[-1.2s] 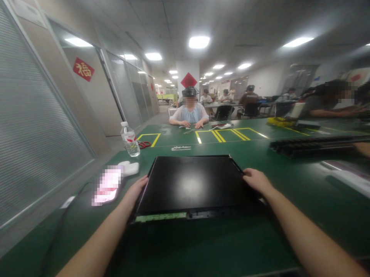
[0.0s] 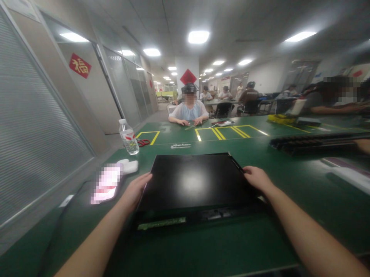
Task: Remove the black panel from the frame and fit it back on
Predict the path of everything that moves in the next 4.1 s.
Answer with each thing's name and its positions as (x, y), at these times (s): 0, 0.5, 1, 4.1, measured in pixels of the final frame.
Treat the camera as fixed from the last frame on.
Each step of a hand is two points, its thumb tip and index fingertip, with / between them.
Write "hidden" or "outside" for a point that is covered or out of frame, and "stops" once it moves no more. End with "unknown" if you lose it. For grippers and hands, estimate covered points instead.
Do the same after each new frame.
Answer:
glossy black panel: (194, 180) (193, 180) (194, 175) (269, 153)
left hand: (154, 176)/(156, 172) (159, 180)/(156, 172) (157, 178)/(155, 167) (158, 186)/(159, 183)

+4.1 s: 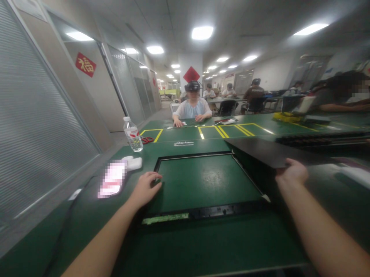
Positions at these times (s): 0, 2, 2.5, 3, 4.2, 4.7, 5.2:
glossy black panel: (275, 152) hidden hidden (196, 170) (191, 175) stops
left hand: (161, 183)/(162, 179) (157, 172)/(155, 167) (147, 167)/(153, 165) (142, 167)/(144, 163) (146, 170)/(146, 164) unknown

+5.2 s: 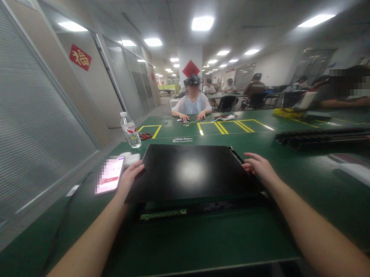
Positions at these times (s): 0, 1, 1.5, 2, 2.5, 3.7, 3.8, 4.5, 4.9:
right hand: (245, 161)/(243, 155) (243, 160)/(241, 158) (246, 161)/(244, 159) (247, 162)/(246, 159) (247, 163)/(246, 161) (246, 165)/(243, 166) stops

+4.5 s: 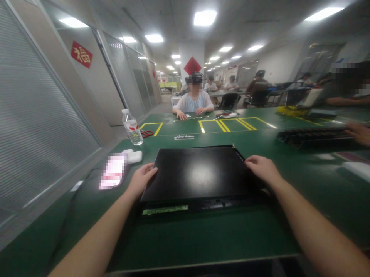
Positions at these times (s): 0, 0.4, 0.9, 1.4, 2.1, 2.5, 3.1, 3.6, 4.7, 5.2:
left hand: (161, 169)/(158, 165) (160, 169)/(158, 165) (160, 169)/(158, 165) (161, 169)/(158, 164) (161, 168)/(158, 164) (161, 168)/(158, 164) (153, 164)/(156, 162) (153, 167)/(158, 163) (154, 165)/(156, 160) (160, 170)/(157, 163)

